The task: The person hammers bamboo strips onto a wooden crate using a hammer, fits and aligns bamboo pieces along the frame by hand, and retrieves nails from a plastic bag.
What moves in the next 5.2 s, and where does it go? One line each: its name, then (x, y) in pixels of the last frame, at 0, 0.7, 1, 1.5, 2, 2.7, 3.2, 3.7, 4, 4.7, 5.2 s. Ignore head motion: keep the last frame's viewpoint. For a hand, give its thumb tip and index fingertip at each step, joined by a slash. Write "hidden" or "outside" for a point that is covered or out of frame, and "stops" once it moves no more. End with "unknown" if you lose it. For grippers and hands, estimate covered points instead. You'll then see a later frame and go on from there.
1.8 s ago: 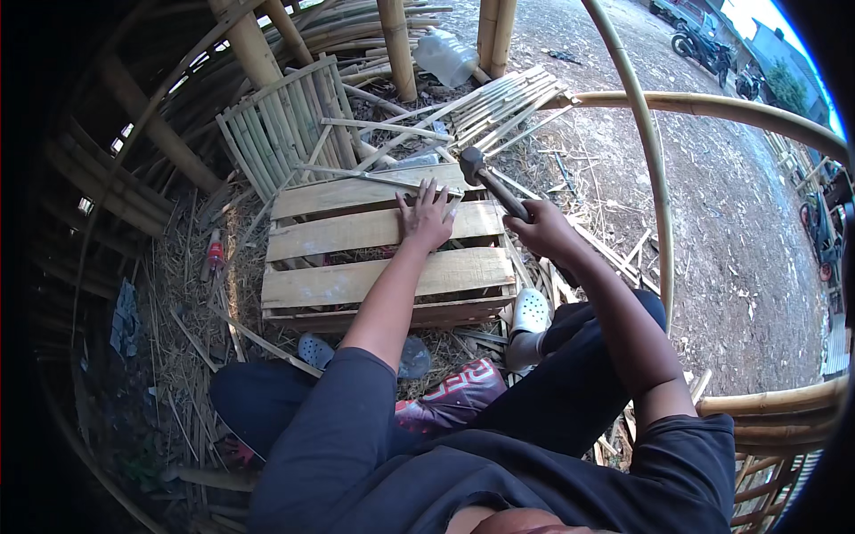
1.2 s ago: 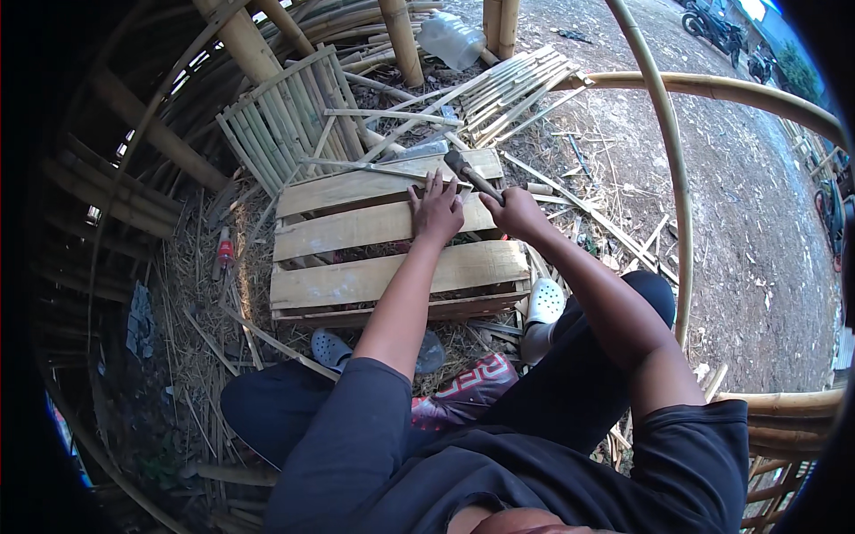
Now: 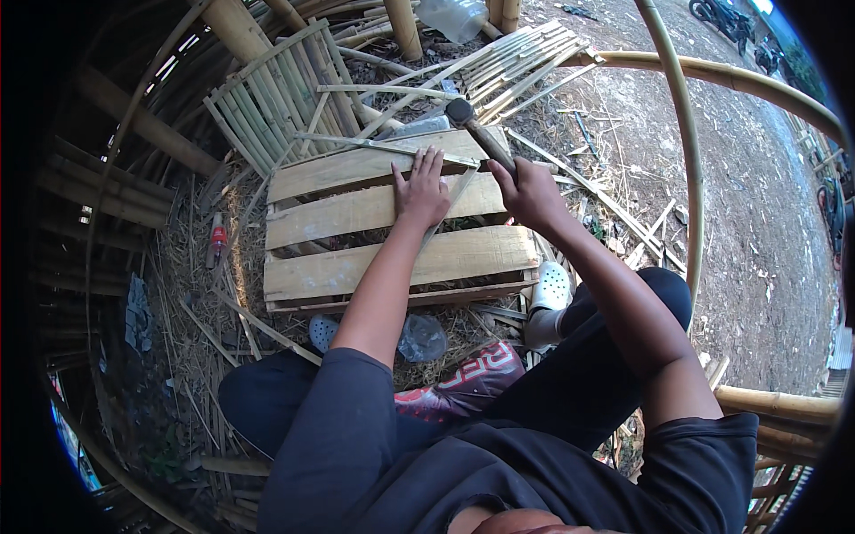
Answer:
hammer with wooden handle: (502, 156) (494, 168) (493, 172) (489, 168) (503, 156) (502, 151) (496, 179) (501, 234) stops
right hand: (492, 165)/(513, 181) (487, 179)/(510, 196) (488, 183)/(511, 201) (483, 180)/(508, 196) (496, 166)/(519, 188) (493, 160)/(515, 181) (492, 190)/(518, 204) (496, 242)/(512, 230) (481, 192)/(502, 188) (462, 168)/(481, 170) (470, 168)/(484, 170)

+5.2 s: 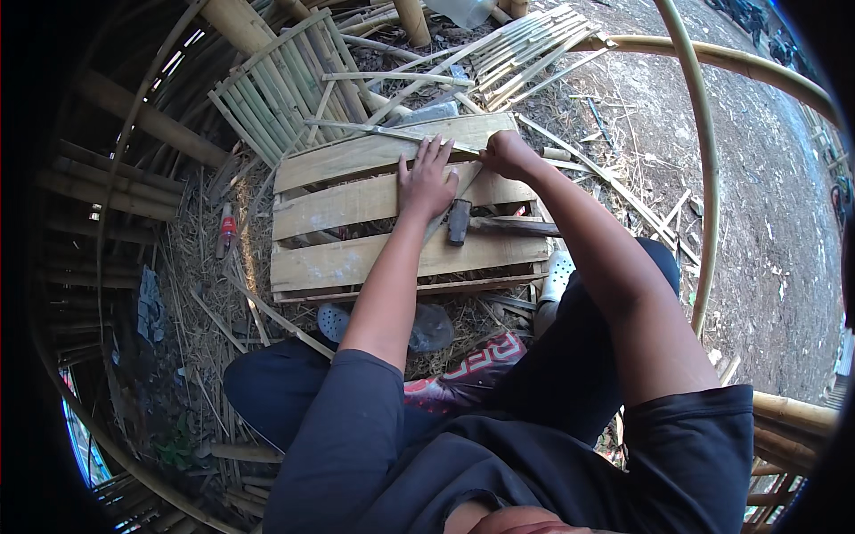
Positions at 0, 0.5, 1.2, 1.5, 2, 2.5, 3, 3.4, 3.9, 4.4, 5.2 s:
hammer with wooden handle: (508, 227) (508, 227) (508, 227) (508, 227) (516, 219) (539, 154) (524, 163) (528, 165) (531, 164) (528, 155) (528, 150)
right hand: (478, 155)/(493, 157) (483, 147)/(496, 155) (481, 136)/(483, 139) (510, 207)/(533, 191) (545, 235)/(546, 231) (543, 182)/(556, 195) (526, 182)/(545, 205) (529, 182)/(550, 204) (536, 180)/(556, 198) (537, 176)/(557, 191) (539, 173)/(561, 179)

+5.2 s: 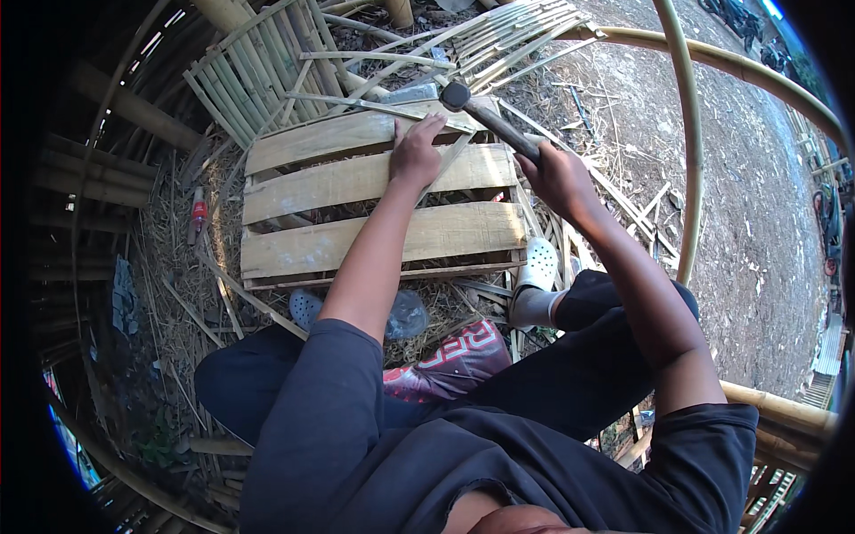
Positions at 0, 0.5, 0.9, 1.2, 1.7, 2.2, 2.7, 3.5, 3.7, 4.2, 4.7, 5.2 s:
hammer with wooden handle: (508, 135) (503, 143) (499, 150) (510, 152) (489, 89) (494, 76) (480, 87) (467, 93) (480, 98) (488, 77) (483, 94) (475, 92)
left hand: (425, 146)/(445, 117) (427, 143)/(443, 124) (429, 145)/(440, 124) (430, 145)/(446, 124) (423, 146)/(435, 122) (422, 145)/(432, 125) (412, 148)/(431, 128) (414, 148)/(428, 132) (412, 149)/(428, 132) (422, 142)/(428, 127) (418, 144)/(424, 130) (416, 145)/(421, 129)
right hand: (518, 159)/(540, 165) (516, 167)/(537, 168) (515, 171)/(537, 169) (521, 171)/(539, 170) (494, 98)/(515, 124) (504, 95)/(518, 93) (496, 95)/(498, 89) (490, 92)/(491, 87) (496, 90)/(498, 85) (502, 79)/(506, 79) (488, 77)/(493, 73) (483, 75)/(486, 68)

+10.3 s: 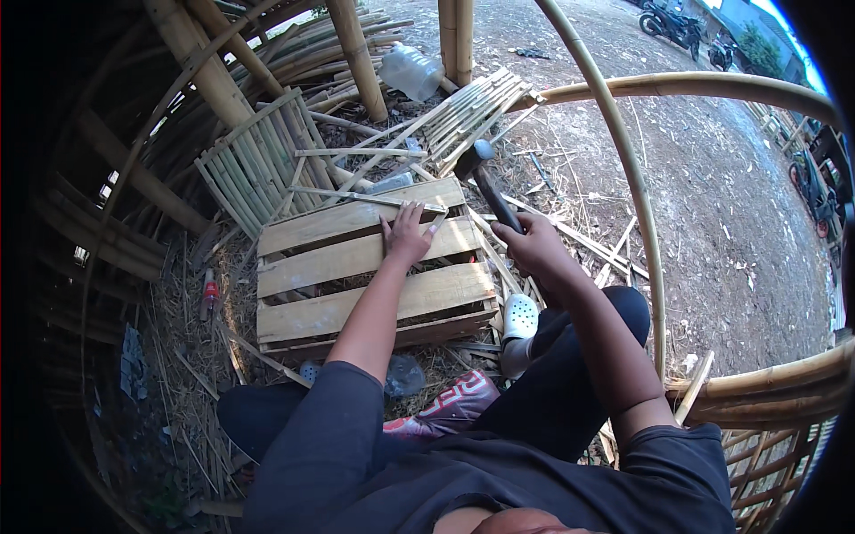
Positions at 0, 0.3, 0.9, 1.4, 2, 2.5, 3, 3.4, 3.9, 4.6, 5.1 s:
hammer with wooden handle: (501, 208) (481, 224) (463, 218) (457, 213) (459, 220) (450, 206) (455, 202) (449, 212) (463, 218) (472, 204) (498, 239)
left hand: (433, 228)/(422, 204) (433, 228)/(422, 204) (430, 230)/(425, 205) (427, 230)/(422, 206) (427, 231)/(420, 204) (426, 231)/(418, 204) (426, 230)/(418, 204) (424, 232)/(417, 203) (426, 229)/(421, 202) (430, 230)/(416, 203) (419, 227)/(412, 226)
right hand: (493, 226)/(501, 237) (478, 227)/(496, 252) (467, 229)/(488, 248) (473, 230)/(491, 240) (472, 235)/(494, 249) (469, 219)/(487, 240) (473, 216)/(488, 222) (467, 221)/(483, 242) (476, 228)/(497, 249) (480, 215)/(498, 243) (486, 254)/(505, 271)

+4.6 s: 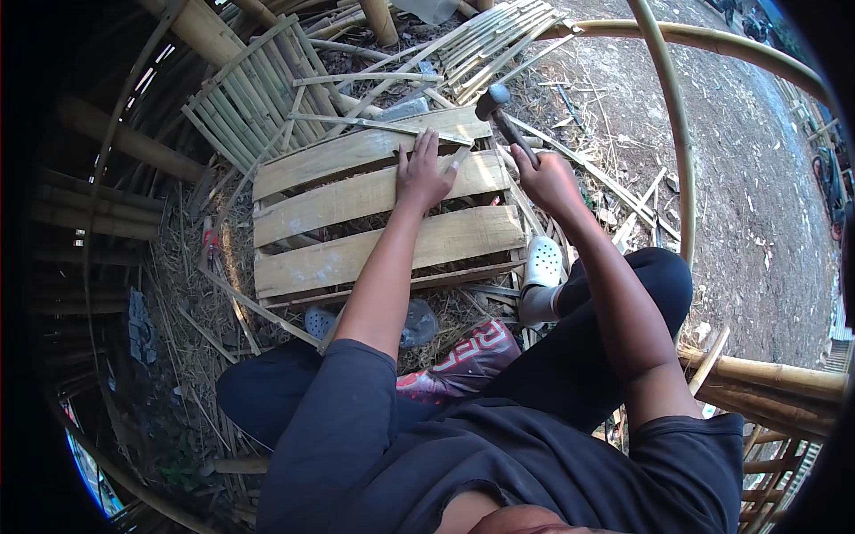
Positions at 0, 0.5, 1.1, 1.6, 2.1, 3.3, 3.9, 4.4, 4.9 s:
hammer with wooden handle: (518, 142) (578, 193) (544, 224) (551, 251) (491, 275) stops
rectangular frame of thin bamboo strips: (375, 124) (369, 126) (352, 125) (360, 131) (359, 128) (316, 69) (375, 23) (372, 30) (337, 29)
left hand: (449, 163)/(432, 132) (437, 160)/(428, 158) (390, 162)/(389, 153) (393, 209)/(382, 169) (257, 289)/(237, 298) (220, 310)/(230, 308) (181, 315)/(188, 309) (184, 323)/(189, 317) (188, 330)/(195, 321)
right hand: (511, 150)/(529, 182) (516, 195)/(535, 215) (492, 219)/(508, 215) (451, 204)/(468, 203) (391, 188)/(401, 176) (389, 204)/(393, 188) (423, 117)/(458, 92) (402, 127)/(418, 99) (394, 112)/(410, 128)

